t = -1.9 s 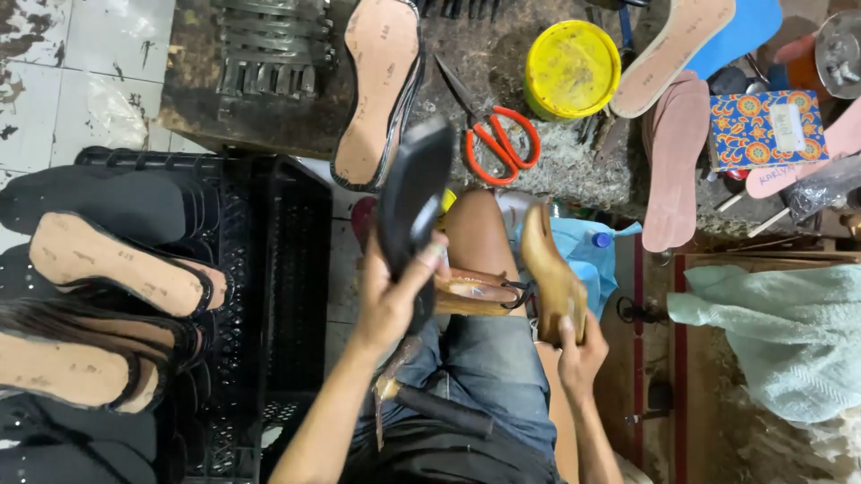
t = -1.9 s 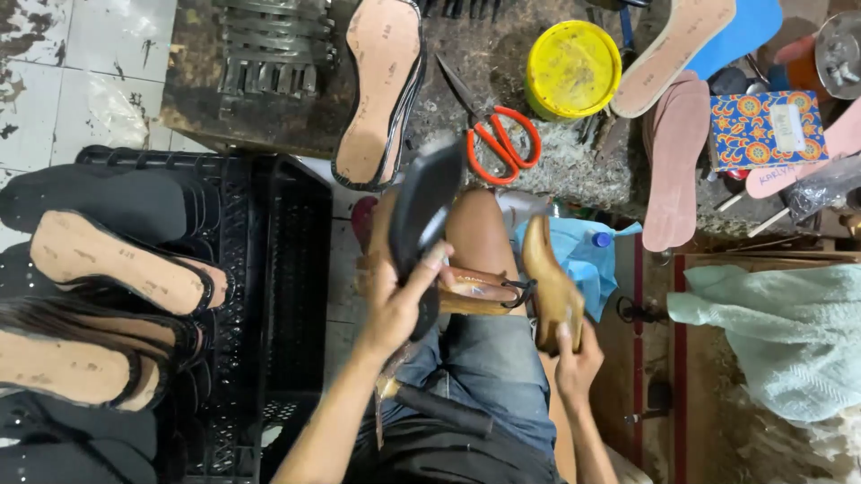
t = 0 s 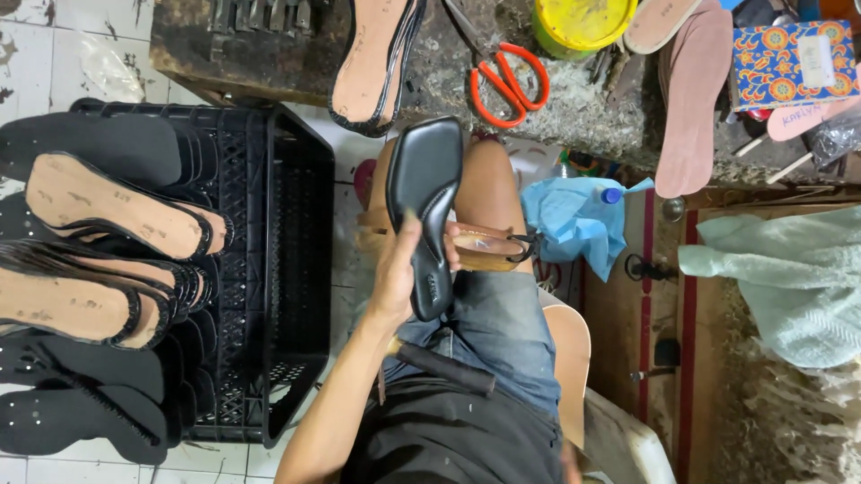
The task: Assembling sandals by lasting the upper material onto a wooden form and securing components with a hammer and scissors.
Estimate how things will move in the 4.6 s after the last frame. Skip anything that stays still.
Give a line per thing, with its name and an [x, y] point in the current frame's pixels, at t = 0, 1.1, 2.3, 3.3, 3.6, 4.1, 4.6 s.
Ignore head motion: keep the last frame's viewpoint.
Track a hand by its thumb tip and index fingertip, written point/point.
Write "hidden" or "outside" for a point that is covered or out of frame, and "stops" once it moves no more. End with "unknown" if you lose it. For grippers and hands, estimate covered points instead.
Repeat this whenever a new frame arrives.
black sandal insole with tan underside: [425, 208] [327, 235] [294, 225] [340, 261] [342, 267] [340, 266] [374, 269]
wooden shoe last with toe slot: [482, 247] [402, 271] [373, 241] [411, 271] [421, 299] [413, 300] [423, 353]
left hand: [420, 217]/[443, 218] [376, 266]/[413, 243] [331, 220]/[371, 206] [383, 264]/[427, 249] [378, 290]/[403, 233] [375, 278]/[400, 223] [420, 303]/[429, 274]
right hand: [565, 458]/[565, 455] [421, 380]/[455, 296] [448, 333]/[461, 338] [427, 371]/[465, 295] [426, 386]/[461, 326] [416, 385]/[456, 334] [464, 298]/[461, 272]

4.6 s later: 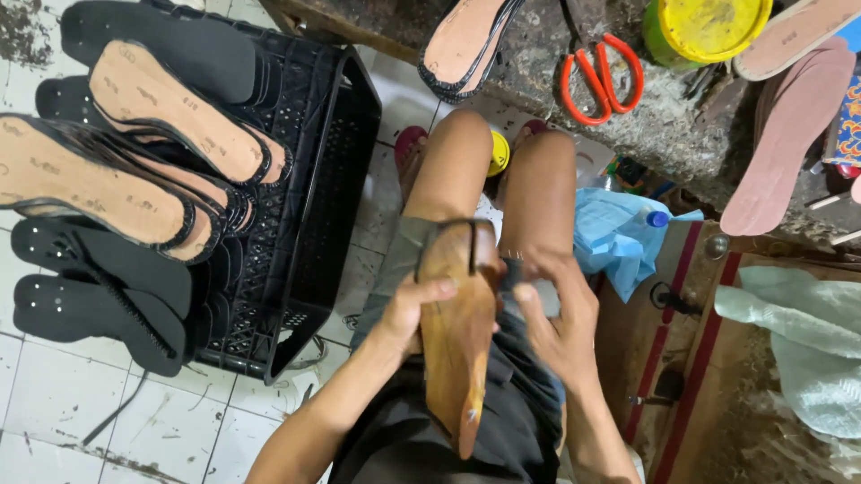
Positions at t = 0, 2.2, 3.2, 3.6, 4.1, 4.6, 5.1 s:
black sandal insole with tan underside: [433, 235] [453, 195] [489, 293] [492, 302] [506, 311] [504, 337] [505, 341]
wooden shoe last with toe slot: [457, 329] [473, 240] [496, 384] [499, 390] [507, 392] [505, 405] [504, 409]
thin black strap: hidden hidden [502, 353] [523, 358] [524, 374] [519, 399] [521, 402]
left hand: [478, 280]/[485, 253] [491, 208]/[477, 200] [517, 337]/[491, 307] [495, 372]/[504, 313] [490, 382]/[513, 328] [472, 388]/[495, 342] [470, 393]/[496, 343]

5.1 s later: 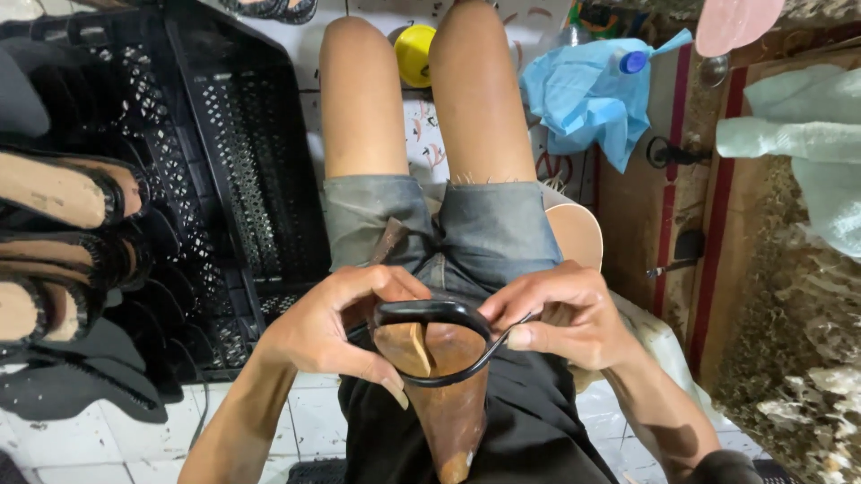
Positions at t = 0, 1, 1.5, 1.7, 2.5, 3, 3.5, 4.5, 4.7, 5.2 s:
black sandal insole with tan underside: [428, 311] [436, 319] [441, 323] [437, 307] [451, 287] [471, 295] [481, 298] [471, 303] [467, 314] [482, 319]
wooden shoe last with toe slot: [441, 390] [449, 391] [450, 396] [445, 388] [465, 375] [471, 375] [477, 377] [469, 378] [468, 384] [484, 390]
thin black strap: [457, 378] [455, 382] [460, 386] [453, 374] [465, 346] [472, 346] [479, 347] [481, 354] [470, 367] [475, 376]
left hand: [398, 386]/[418, 316] [411, 389]/[419, 328] [416, 389]/[436, 325] [423, 389]/[436, 316] [427, 358]/[421, 367] [422, 341]/[428, 329] [421, 339]/[428, 328] [445, 321]/[455, 307] [448, 346]/[476, 313] [457, 340]/[493, 312]
right hand: [503, 337]/[497, 331] [502, 331]/[488, 315] [486, 321]/[473, 321] [498, 383]/[472, 333] [485, 319]/[491, 280] [508, 326]/[502, 268] [522, 326]/[519, 271] [503, 340]/[496, 286] [490, 354]/[485, 299] [497, 359]/[491, 298]

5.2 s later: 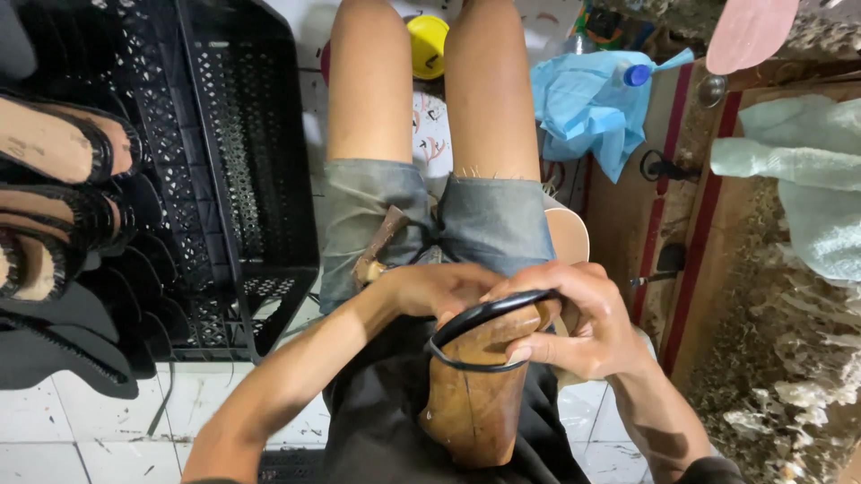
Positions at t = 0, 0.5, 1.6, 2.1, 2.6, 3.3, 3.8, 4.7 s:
black sandal insole with tan underside: [484, 309] [383, 208] [341, 130] [332, 100] [331, 96] [414, 177] [343, 153] [451, 100]
wooden shoe last with toe slot: [482, 379] [439, 273] [419, 116] [421, 90] [421, 87] [437, 144] [411, 155] [430, 141]
thin black strap: [474, 366] [418, 227] [362, 99] [364, 72] [363, 68] [381, 128] [375, 118] [501, 110]
thin black strap: hidden hidden hidden hidden hidden [590, 106] [548, 247] [443, 166]
left hand: [456, 329]/[491, 305] [422, 274]/[397, 205] [491, 128]/[473, 109] [485, 82]/[468, 96] [486, 78]/[466, 96] [420, 170]/[453, 187] [421, 172]/[418, 147] [390, 165]/[388, 121]
right hand: [501, 348]/[499, 287] [507, 291]/[490, 210] outside unknown

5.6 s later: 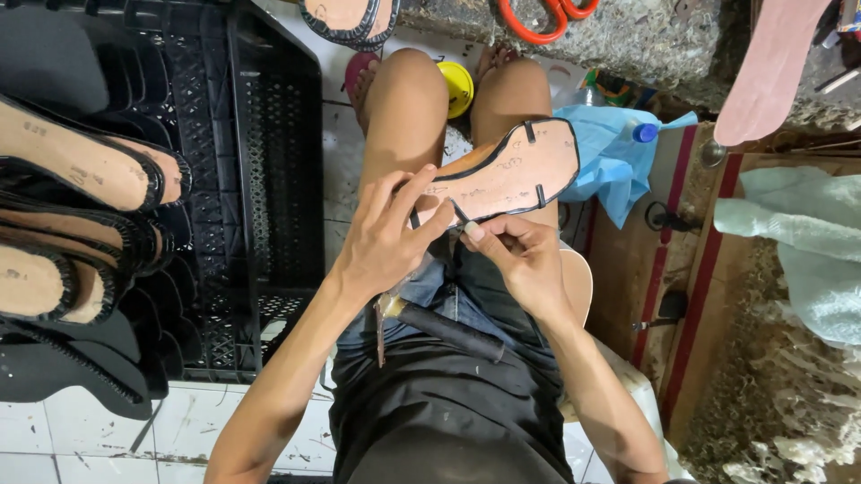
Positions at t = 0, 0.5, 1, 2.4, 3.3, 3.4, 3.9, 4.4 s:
black sandal insole with tan underside: [498, 177] [503, 171] [491, 145] [553, 231] [497, 194] [495, 192] [499, 201] [501, 193]
wooden shoe last with toe slot: [460, 164] [469, 157] [481, 189] [505, 212] [484, 165] [484, 164] [483, 171] [485, 163]
thin black strap: [541, 196] [544, 192] [531, 147] [558, 173] [537, 149] [536, 148] [539, 158] [537, 150]
thin black strap: [461, 219] [467, 223] [492, 241] [498, 218] [452, 196] stops
left hand: [429, 206]/[449, 204] [436, 208]/[450, 205] [444, 222]/[424, 182] [449, 221]/[453, 222] [433, 220]/[454, 152] [435, 222]/[452, 151] [441, 222]/[439, 145] [437, 221]/[447, 156]
right hand: [469, 228]/[470, 233] [474, 237]/[474, 241] [543, 293]/[533, 294] [510, 261]/[501, 282] [481, 236]/[471, 248] [476, 235]/[469, 249] [466, 243]/[460, 262] [464, 242]/[459, 250]

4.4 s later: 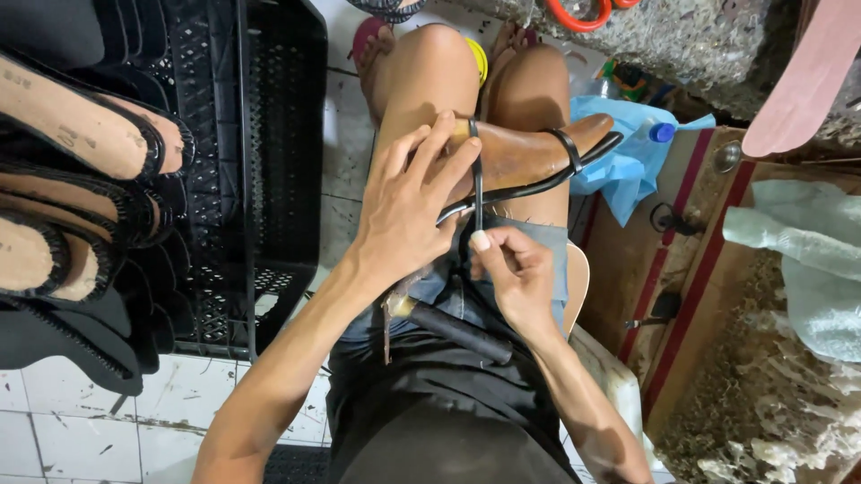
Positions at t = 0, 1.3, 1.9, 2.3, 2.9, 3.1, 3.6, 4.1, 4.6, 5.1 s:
black sandal insole with tan underside: [525, 190] [563, 138] [524, 161] [549, 211] [546, 213] [438, 190] [451, 237] [450, 240] [390, 216] [468, 213]
wooden shoe last with toe slot: [511, 157] [499, 126] [490, 158] [493, 249] [581, 267] [495, 211] [503, 285] [503, 292] [459, 203] [493, 181]
thin black strap: [568, 148] [559, 123] [554, 122] [601, 211] [589, 204] [485, 176] [508, 240] [506, 247] [432, 161] [445, 164]
thin black strap: [478, 186] [461, 111] [460, 175] [516, 299] [533, 304] [512, 267] [509, 341] [511, 344] [503, 241] [506, 191]
left hand: [452, 213]/[474, 147] [438, 201]/[464, 122] [460, 228]/[457, 129] [506, 320]/[503, 236] [518, 315]/[500, 225] [502, 309]/[468, 179] [514, 362]/[539, 286] [519, 360]/[526, 293] [472, 264]/[460, 185] [438, 187]/[390, 146]
right hand: [480, 237]/[474, 246] [455, 181]/[476, 135] [489, 212]/[537, 161] [573, 264]/[520, 238] [577, 291]/[578, 223] [528, 324]/[565, 247] [550, 353]/[550, 325] [550, 349]/[543, 329] [470, 339]/[535, 272] [565, 243]/[577, 181]

